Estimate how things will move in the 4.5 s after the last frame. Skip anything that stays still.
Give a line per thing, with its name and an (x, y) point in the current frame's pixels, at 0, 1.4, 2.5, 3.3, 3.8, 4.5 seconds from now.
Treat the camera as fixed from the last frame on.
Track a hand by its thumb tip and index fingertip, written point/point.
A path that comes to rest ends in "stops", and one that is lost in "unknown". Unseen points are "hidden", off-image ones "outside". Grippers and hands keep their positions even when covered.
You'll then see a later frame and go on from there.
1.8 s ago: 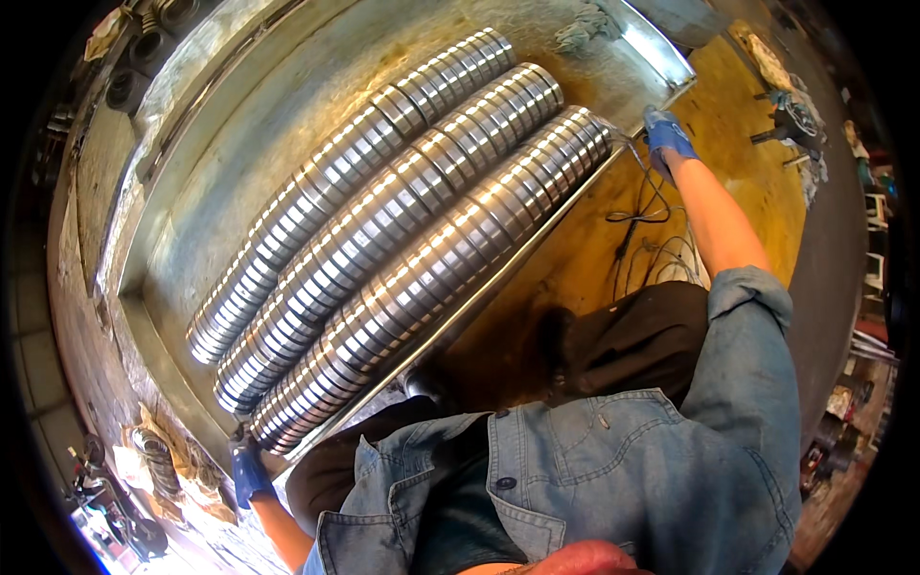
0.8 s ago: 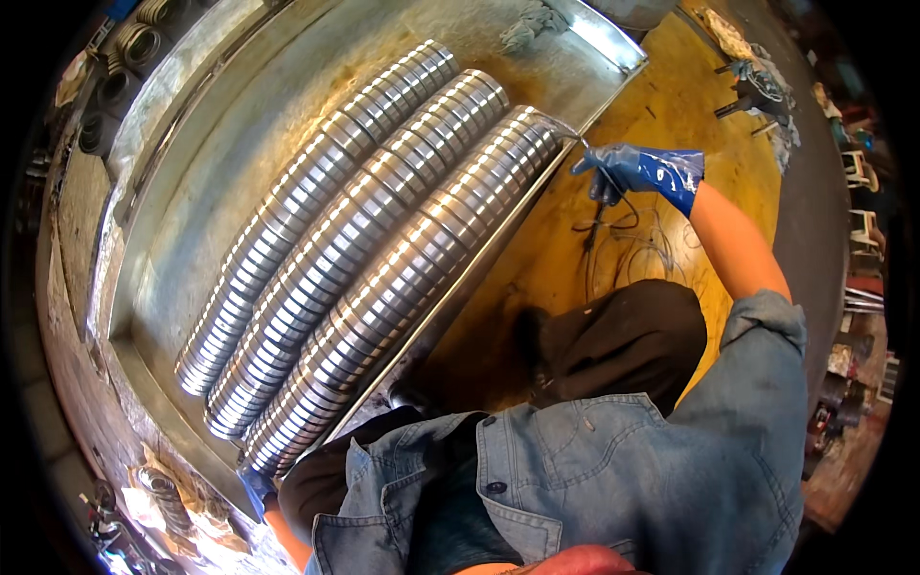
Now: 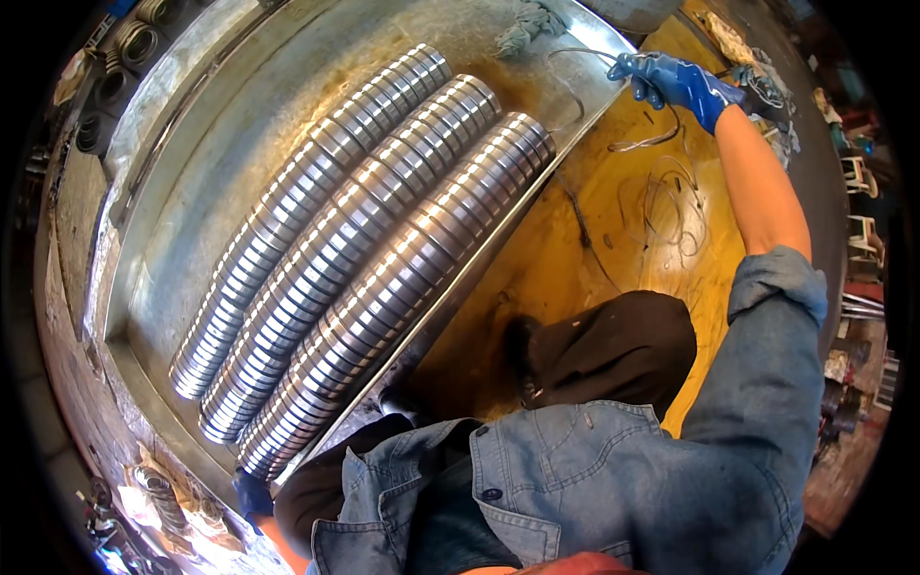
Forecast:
steel wire cable: (621, 63) (526, 114) (540, 130) (589, 94) (567, 106) (543, 94)
left hand: (249, 472)/(248, 469) (258, 462)/(259, 451) (246, 461)/(244, 451) (227, 473)/(215, 453) (219, 456)/(213, 438) (251, 456)/(254, 446)
right hand: (626, 61)/(619, 76) (584, 86)/(586, 96) (601, 106)/(597, 108) (610, 93)/(611, 91) (607, 99)/(609, 106) (608, 87)/(610, 93)

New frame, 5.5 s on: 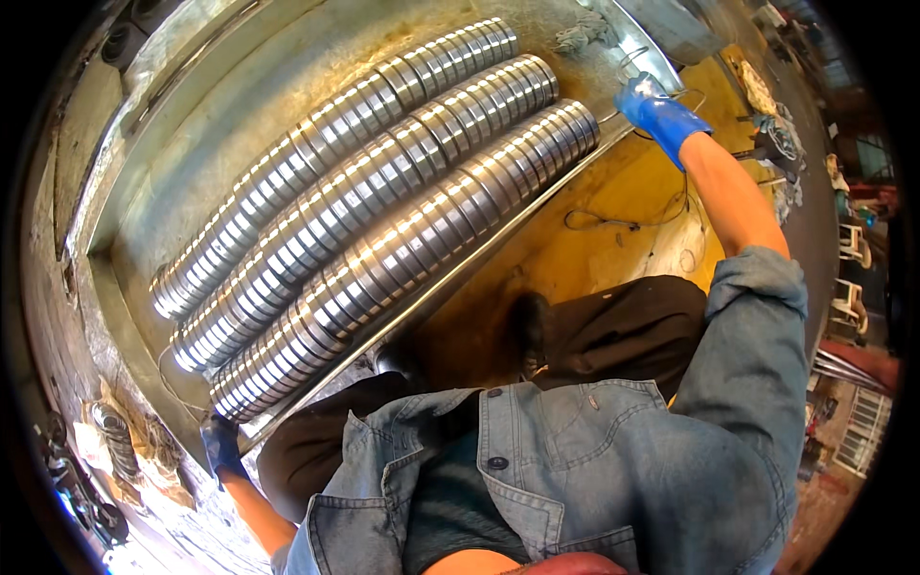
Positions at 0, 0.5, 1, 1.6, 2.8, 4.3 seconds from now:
steel wire cable: (630, 98) (629, 108) (610, 103) (627, 106) (629, 91) (632, 94)
left hand: (229, 416)/(230, 415) (218, 404)/(207, 384) (200, 412)/(185, 398) (199, 376)/(191, 360) (204, 393)/(206, 380) (202, 416)/(210, 407)
right hand: (632, 103)/(632, 102) (640, 107)/(641, 108) (638, 103)/(639, 104) (632, 110)/(640, 109) (595, 109)/(600, 110) (626, 107)/(627, 103)

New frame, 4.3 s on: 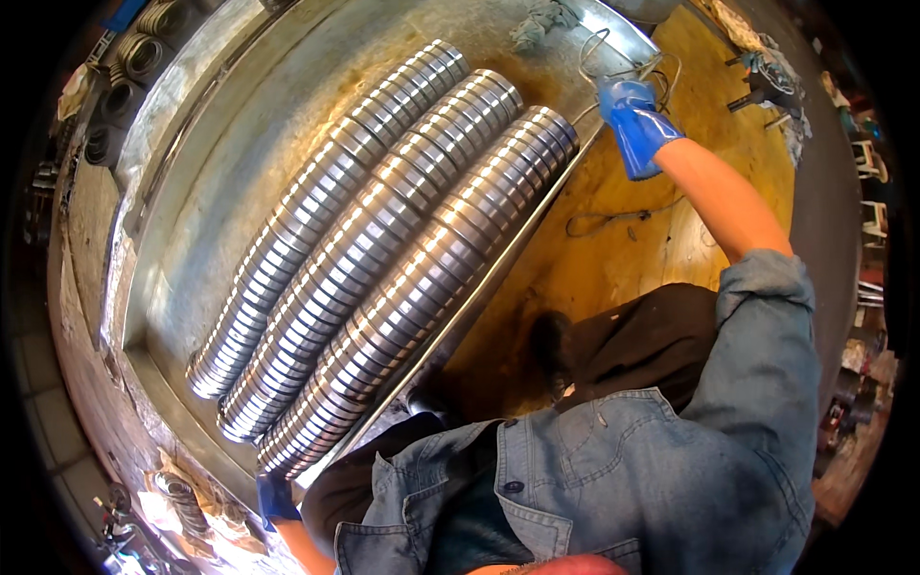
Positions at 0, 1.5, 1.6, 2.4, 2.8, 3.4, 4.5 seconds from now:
steel wire cable: (607, 81) (652, 100) (627, 115) (620, 102) (611, 105) (618, 97) (664, 120)
left hand: (257, 473)/(264, 464) (266, 457)/(265, 448) (266, 460)/(264, 452) (266, 456)/(266, 449) (262, 454)/(263, 448) (260, 453)/(262, 446) (250, 438)/(252, 431)
right hand: (606, 93)/(607, 88) (681, 101)/(671, 114) (660, 178)/(663, 192) (626, 170)/(623, 197) (593, 145)/(560, 174) (587, 141)/(575, 146) (712, 133)/(706, 134)

